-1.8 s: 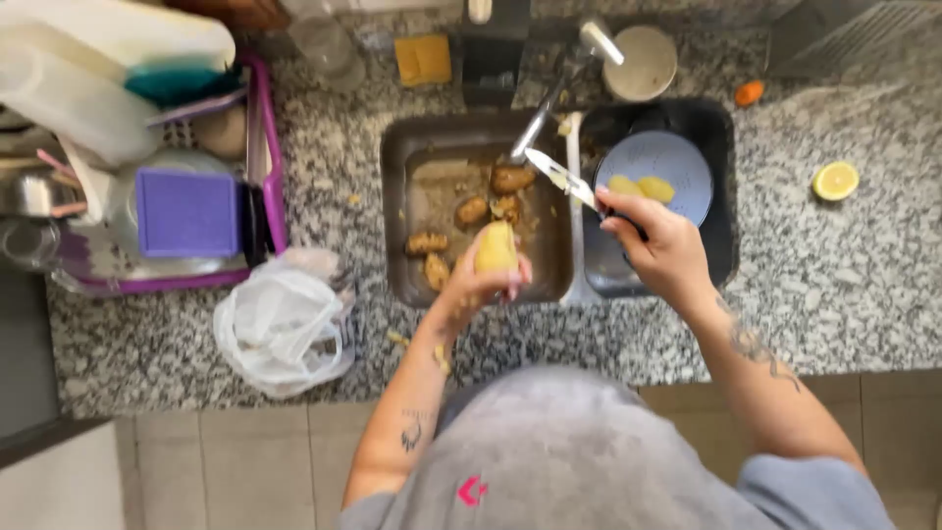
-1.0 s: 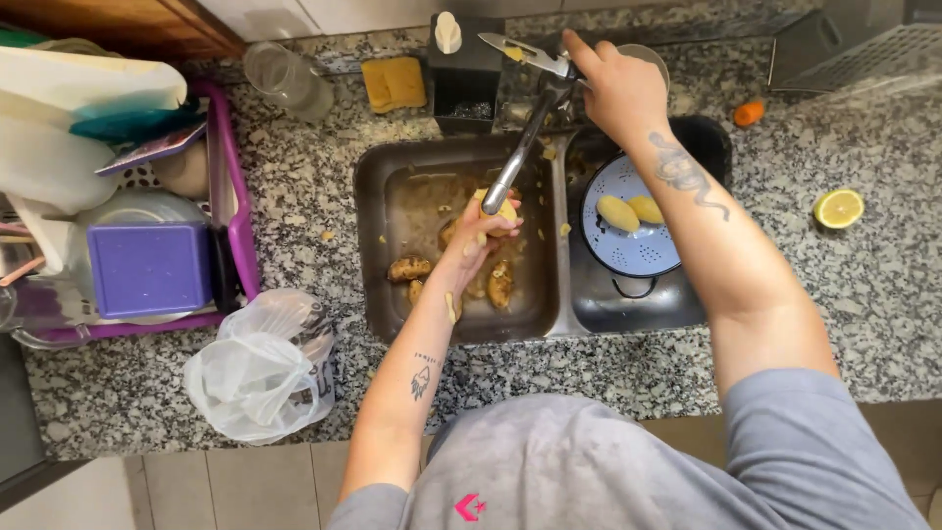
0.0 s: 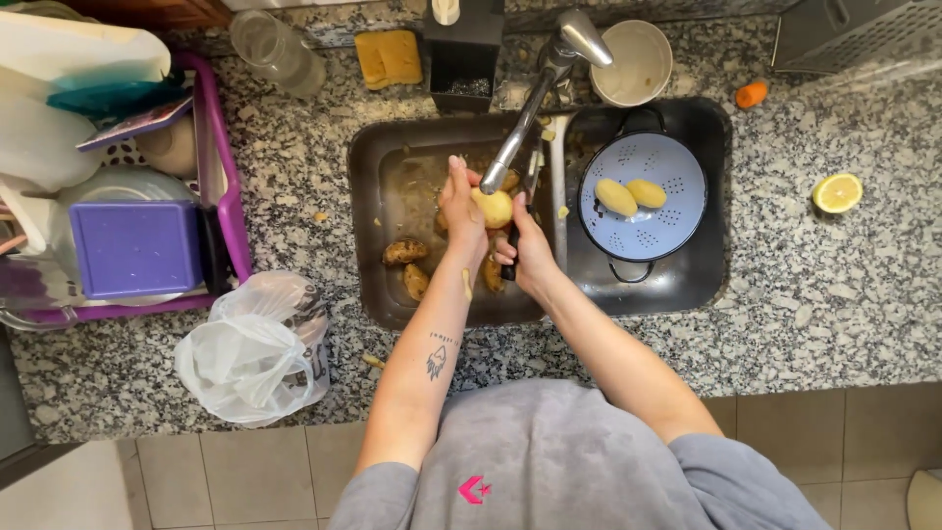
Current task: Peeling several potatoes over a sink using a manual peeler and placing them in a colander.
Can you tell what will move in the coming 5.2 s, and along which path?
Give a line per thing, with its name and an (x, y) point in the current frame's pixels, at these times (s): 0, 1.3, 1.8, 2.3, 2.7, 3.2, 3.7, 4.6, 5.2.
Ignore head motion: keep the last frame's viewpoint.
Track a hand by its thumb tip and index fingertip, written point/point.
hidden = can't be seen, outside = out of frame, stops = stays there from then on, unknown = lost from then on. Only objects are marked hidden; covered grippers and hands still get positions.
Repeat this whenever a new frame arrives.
metal peeler with black handle: (525, 203) (570, 211) (535, 268) (518, 247) (467, 214) (474, 185) (477, 189) (462, 199) (482, 161)
peeled yellow potato: (493, 208) (504, 211) (516, 278) (508, 262) (475, 205) (481, 215) (482, 212) (467, 184) (472, 216)
left hand: (449, 160)/(476, 182) (498, 197)/(515, 185) (506, 298)/(511, 257) (493, 242)/(518, 231) (453, 197)/(471, 184) (464, 192)/(481, 197) (466, 190)/(482, 193) (442, 181)/(457, 167) (443, 190)/(470, 191)
right hand: (516, 196)/(496, 201) (566, 231)/(561, 230) (507, 315)/(558, 292) (503, 285)/(543, 270) (468, 231)/(495, 228) (463, 245)/(503, 195) (469, 240)/(507, 200) (467, 214)/(489, 203) (481, 185)/(491, 192)

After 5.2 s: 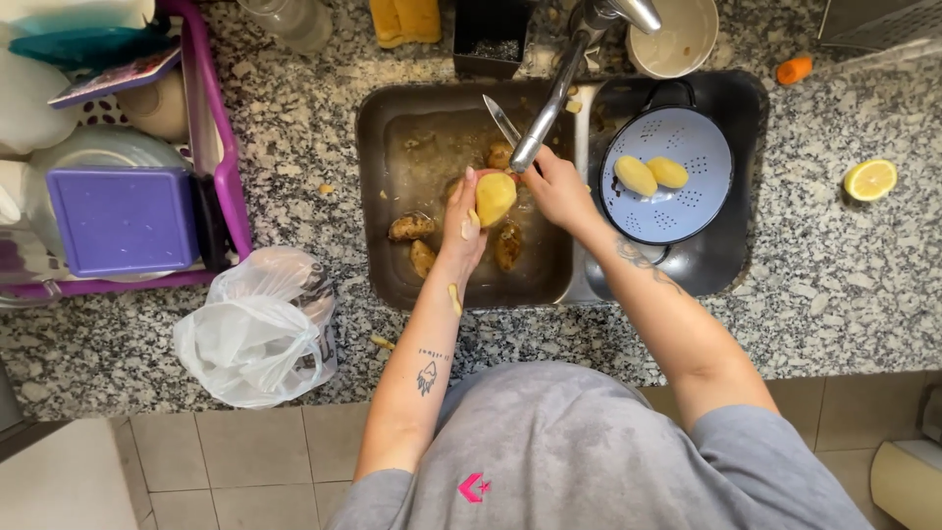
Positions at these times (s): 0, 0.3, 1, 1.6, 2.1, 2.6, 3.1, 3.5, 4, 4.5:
metal peeler with black handle: (512, 137) (505, 183) (500, 188) (490, 177) (484, 169) (499, 144) (499, 153) (491, 163) (489, 158) (490, 141)
peeled yellow potato: (495, 196) (502, 214) (506, 206) (501, 196) (484, 187) (481, 180) (501, 189) (492, 181) (488, 182) (478, 185)
left hand: (465, 167)/(493, 168) (497, 177)/(505, 194) (494, 163)/(506, 177) (489, 162)/(496, 173) (471, 166)/(489, 159) (445, 156)/(483, 152) (482, 165)/(500, 162) (478, 159)/(502, 157) (467, 165)/(488, 162) (444, 154)/(489, 167)
right hand: (510, 164)/(519, 171) (498, 240)/(532, 201) (497, 234)/(534, 199) (487, 220)/(524, 186) (478, 214)/(511, 173) (474, 202)/(511, 170) (483, 213)/(527, 176) (486, 198)/(527, 187) (475, 204)/(523, 192) (495, 137)/(513, 174)

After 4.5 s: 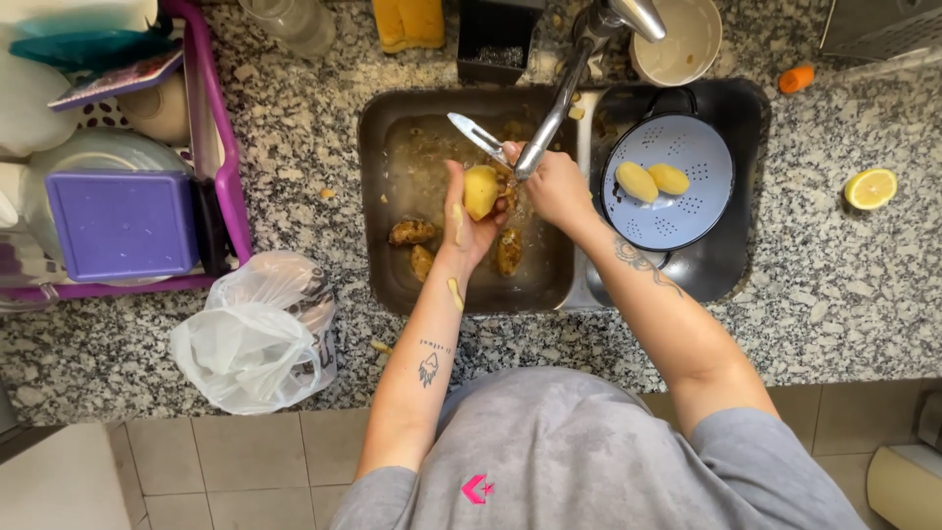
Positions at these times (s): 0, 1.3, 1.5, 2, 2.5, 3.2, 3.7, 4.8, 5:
metal peeler with black handle: (493, 149) (496, 166) (495, 163) (499, 173) (499, 163) (484, 193) (504, 176) (502, 172) (489, 181)
peeled yellow potato: (480, 191) (499, 184) (497, 171) (503, 198) (496, 193) (491, 179) (498, 196) (499, 185) (496, 178)
left hand: (446, 160)/(492, 174) (483, 168)/(499, 167) (476, 150)/(502, 145) (492, 169)/(507, 181) (486, 171)/(500, 176) (472, 167)/(497, 158) (490, 164)/(502, 168) (478, 167)/(495, 184) (468, 170)/(488, 182)
right hand: (498, 144)/(516, 181) (498, 198)/(529, 190) (497, 192)/(526, 187) (490, 227)/(533, 190) (485, 226)/(528, 190) (490, 213)/(516, 196) (489, 226)/(525, 202) (501, 201)/(532, 185) (500, 198)/(521, 192)

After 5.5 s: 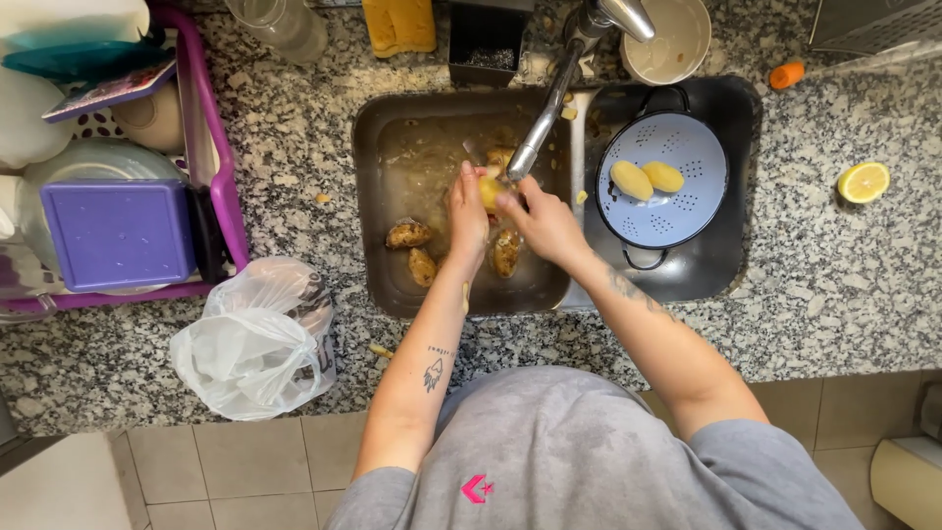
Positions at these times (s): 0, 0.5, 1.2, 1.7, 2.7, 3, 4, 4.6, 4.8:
metal peeler with black handle: (497, 177) (511, 196) (573, 245) (617, 228) (484, 222) (474, 158) (479, 168) (533, 203) (531, 204)
peeled yellow potato: (490, 191) (507, 219) (529, 212) (651, 205) stops
left hand: (466, 164)/(490, 173) (510, 184)/(514, 186) (535, 157)/(554, 180) (491, 148)/(505, 159) (433, 150)/(449, 147) (457, 155)/(471, 155) (504, 217)/(498, 194) (505, 205)/(505, 203) (498, 212)/(505, 199)
right hand: (493, 200)/(516, 204) (536, 224)/(538, 204) (554, 193)/(553, 198) (616, 225)/(619, 204) (477, 242)/(472, 224) (485, 185)/(487, 171) (504, 189)/(487, 165) (547, 234)/(539, 198) (547, 233)/(536, 202)

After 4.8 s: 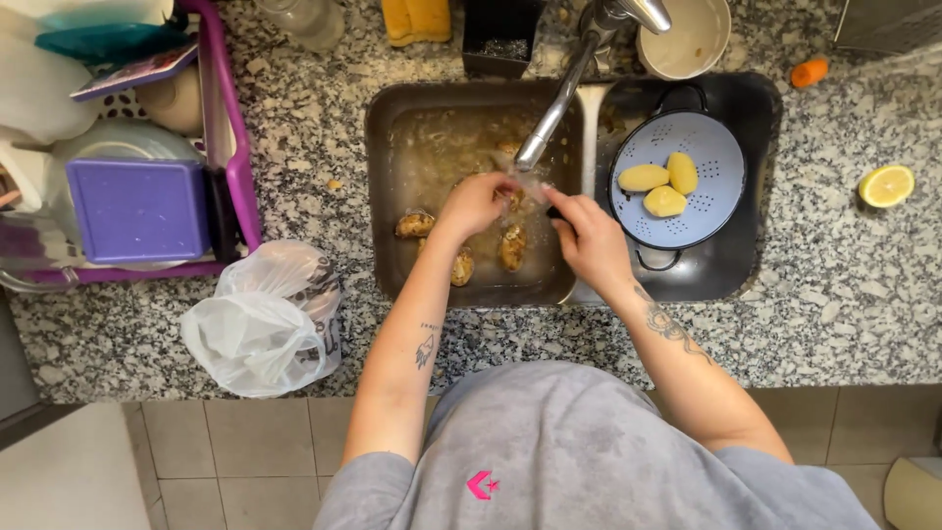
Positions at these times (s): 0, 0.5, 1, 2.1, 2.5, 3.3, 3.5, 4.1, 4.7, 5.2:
metal peeler with black handle: (539, 194) (570, 202) (478, 168) (558, 281) (554, 302) (523, 246) (518, 251) (516, 259) (550, 256) (534, 264)
brown-skinned potato: hidden hidden hidden (540, 298) (552, 350) (496, 267) (510, 281) (518, 282) (505, 288) (524, 302)
left hand: (506, 202)/(514, 190) (505, 133)/(508, 122) (479, 213)/(469, 178) (550, 335)/(555, 286) (569, 390)/(565, 327) (514, 301)/(502, 247) (524, 313)/(511, 256) (541, 310)/(519, 264) (528, 312)/(504, 259) (539, 339)/(526, 284)
right hand: (554, 223)/(544, 192) (585, 233)/(579, 195) (506, 197)/(490, 167) (539, 335)/(582, 298) (538, 359)/(581, 327) (507, 304)/(546, 276) (501, 313)/(548, 269) (514, 303)/(552, 284) (553, 271)/(549, 292) (507, 334)/(568, 288)

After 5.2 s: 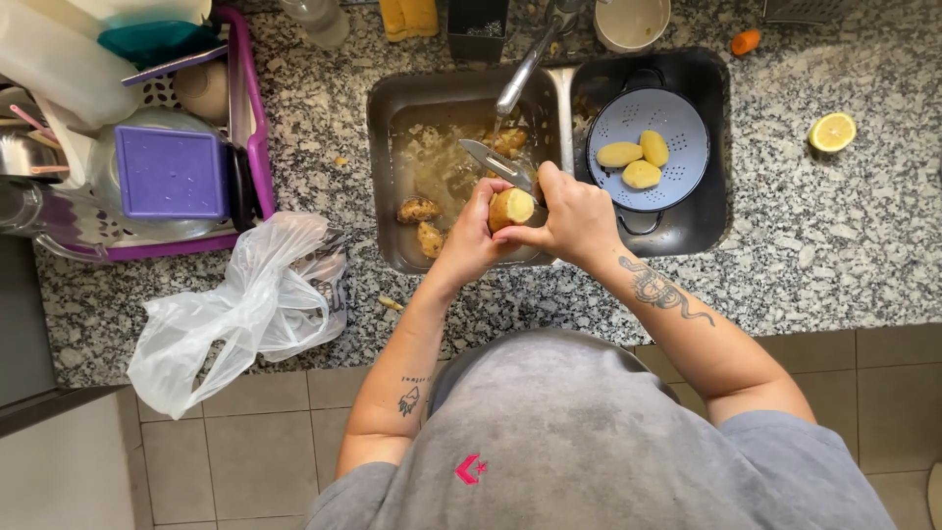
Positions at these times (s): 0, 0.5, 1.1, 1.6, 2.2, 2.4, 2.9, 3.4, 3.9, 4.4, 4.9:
metal peeler with black handle: (515, 174) (505, 174) (507, 157) (497, 177) (527, 169) (523, 158) (552, 171) (485, 213) (541, 155) (510, 159) (509, 118)
brown-skinned potato: (509, 211) (509, 204) (503, 199) (512, 206) (491, 190) (492, 194) (495, 210) (454, 218) (469, 208) (471, 185) (484, 132)
left hand: (525, 244)/(510, 196) (525, 231)/(508, 191) (529, 226)/(502, 180) (527, 229)/(506, 193) (505, 219)/(489, 177) (506, 224)/(493, 181) (473, 199)/(507, 182) (481, 250)/(469, 204) (489, 241)/(478, 205) (485, 211)/(482, 191) (499, 154)/(489, 130)
right hand: (497, 240)/(548, 197) (497, 226)/(543, 200) (495, 232)/(535, 179) (503, 228)/(537, 187) (540, 160)/(539, 215) (516, 182)/(534, 198) (543, 207)/(568, 182) (501, 247)/(505, 215) (551, 185)/(559, 170) (529, 189)/(536, 176) (519, 145)/(522, 125)

